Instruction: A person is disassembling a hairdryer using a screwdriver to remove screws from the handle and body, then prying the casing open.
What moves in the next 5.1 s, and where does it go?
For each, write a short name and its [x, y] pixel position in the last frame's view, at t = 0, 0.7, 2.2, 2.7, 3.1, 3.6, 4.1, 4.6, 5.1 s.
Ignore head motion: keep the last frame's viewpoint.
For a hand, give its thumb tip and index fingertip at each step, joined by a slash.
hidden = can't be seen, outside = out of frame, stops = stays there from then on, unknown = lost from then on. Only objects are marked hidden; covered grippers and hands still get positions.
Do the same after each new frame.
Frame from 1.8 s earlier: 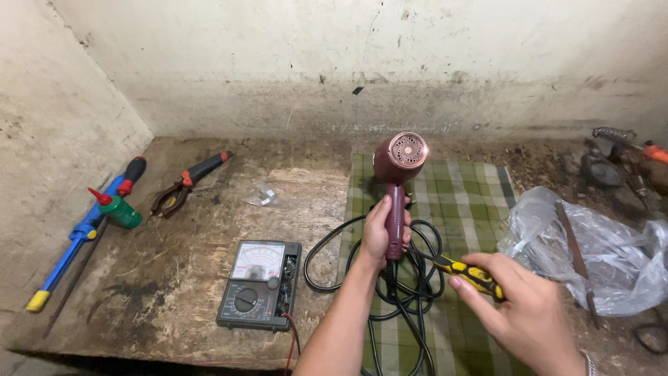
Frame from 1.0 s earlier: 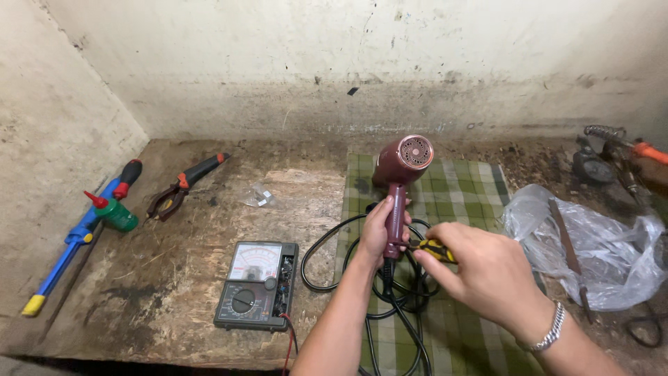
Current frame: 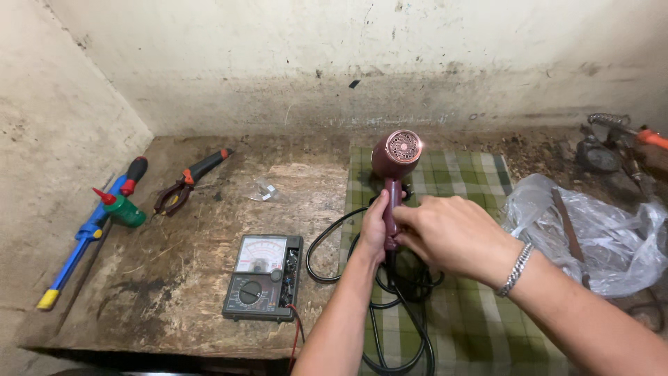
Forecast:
right hand: [400, 237]/[408, 233] [400, 230]/[408, 216] [396, 233]/[386, 207] [408, 216]/[412, 210] [400, 223]/[402, 220] [395, 235]/[398, 221] [386, 244]/[401, 226] [401, 232]/[415, 231] [386, 251]/[401, 234]

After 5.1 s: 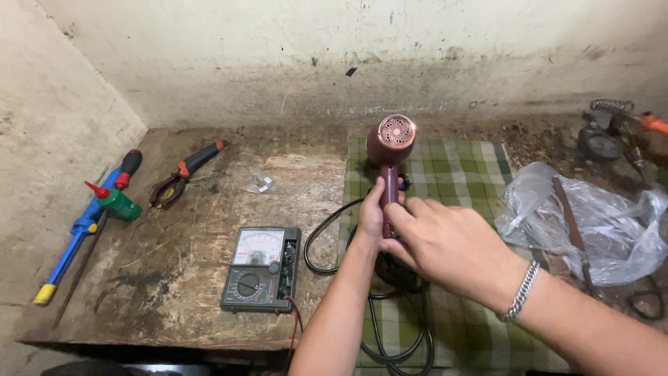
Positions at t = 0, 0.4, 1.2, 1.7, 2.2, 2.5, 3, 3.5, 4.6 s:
yellow and black screwdriver: [402, 221] [404, 222] [402, 223] [432, 226] [459, 230] [474, 231] [458, 207] [466, 203] [413, 213]
right hand: [386, 243]/[401, 225] [416, 219]/[427, 213] [401, 239]/[402, 203] [405, 249]/[405, 222] [427, 227]/[430, 227] [415, 232]/[425, 233] [403, 216]/[411, 207] [406, 215]/[408, 210] [399, 222]/[405, 223]

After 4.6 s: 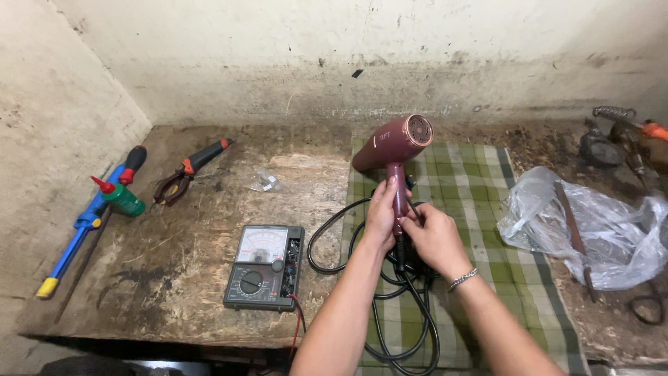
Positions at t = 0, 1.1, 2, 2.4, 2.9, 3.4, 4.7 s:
maroon hairdryer with black cord: [395, 159] [367, 154] [390, 169] [394, 172] stops
yellow and black screwdriver: [416, 214] [468, 261] [484, 226] [457, 199] [424, 173] hidden hidden
left hand: [394, 179]/[401, 184] [362, 172]/[380, 166] [381, 181]/[403, 183] [386, 178]/[400, 189] [388, 178]/[402, 188] [392, 179]/[408, 190] [400, 183]/[415, 203]
right hand: [403, 222]/[408, 223] [407, 239]/[406, 233] [473, 242]/[478, 227] [469, 217]/[475, 194] [427, 181]/[440, 173] [410, 175]/[408, 178] [397, 159]/[428, 162]

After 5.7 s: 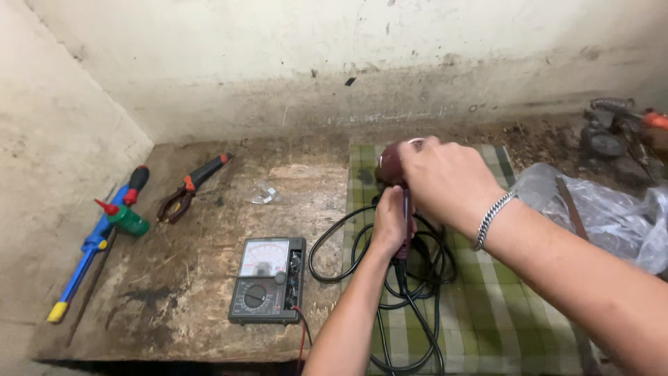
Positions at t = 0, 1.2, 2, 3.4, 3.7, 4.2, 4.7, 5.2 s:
yellow and black screwdriver: hidden [405, 168] hidden hidden hidden hidden [405, 177] [412, 181]
right hand: [414, 167]/[419, 161] [401, 183]/[409, 161] [403, 187]/[414, 167] [396, 171]/[409, 168] [387, 169]/[412, 170] [391, 186]/[402, 161] [405, 181]/[406, 162] [425, 176]/[439, 177]

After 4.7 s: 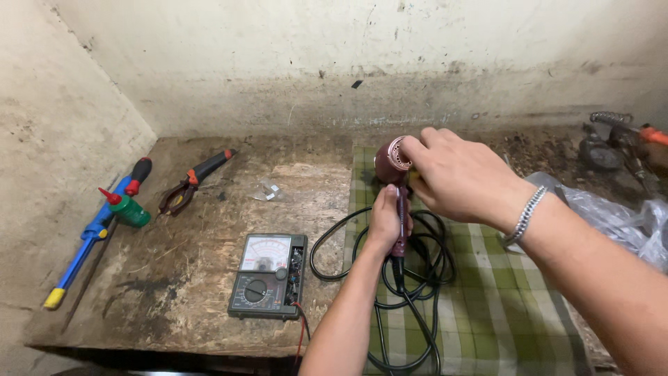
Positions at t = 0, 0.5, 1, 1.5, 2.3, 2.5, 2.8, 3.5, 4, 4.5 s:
yellow and black screwdriver: [413, 175] [419, 180] [451, 169] [443, 179] [449, 184] [449, 182] [472, 191] [460, 211] [474, 225] [492, 243]
left hand: [393, 184]/[409, 202] [394, 186]/[410, 202] [395, 187]/[411, 202] [401, 188]/[407, 197] [413, 198]/[405, 196] [410, 199]/[405, 199] [392, 183]/[401, 198] [393, 186]/[407, 194] [393, 185]/[407, 192] [408, 191]/[404, 190]
right hand: [413, 179]/[415, 161] [432, 176]/[446, 178] [398, 179]/[413, 173] [389, 188]/[405, 176] [401, 188]/[416, 183] [400, 191]/[413, 184] [413, 189]/[419, 186] [473, 229]/[469, 216] [448, 201]/[457, 199] [412, 232]/[417, 217]

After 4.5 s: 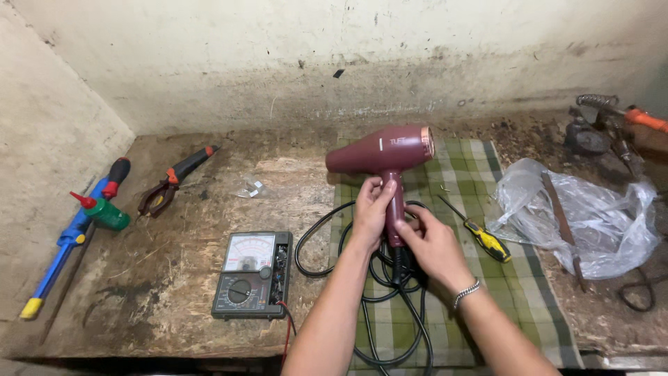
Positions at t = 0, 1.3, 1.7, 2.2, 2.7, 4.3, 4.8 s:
maroon hairdryer with black cord: [387, 161] [377, 175] [376, 177] [375, 176] [372, 176] [382, 174] [376, 172]
small pliers with dark red handles: [157, 196] [157, 196] [157, 196] [164, 193] [180, 196] [192, 190] [192, 190]
left hand: [393, 184]/[389, 183] [401, 203]/[391, 206] [300, 153]/[293, 156] [165, 211]/[161, 205] [226, 178]/[203, 170] [370, 189]/[360, 162] [368, 198]/[348, 161]
right hand: [398, 226]/[403, 211] [412, 224]/[410, 226] [412, 225]/[411, 221] [404, 228]/[408, 224] [402, 229]/[412, 214] unknown

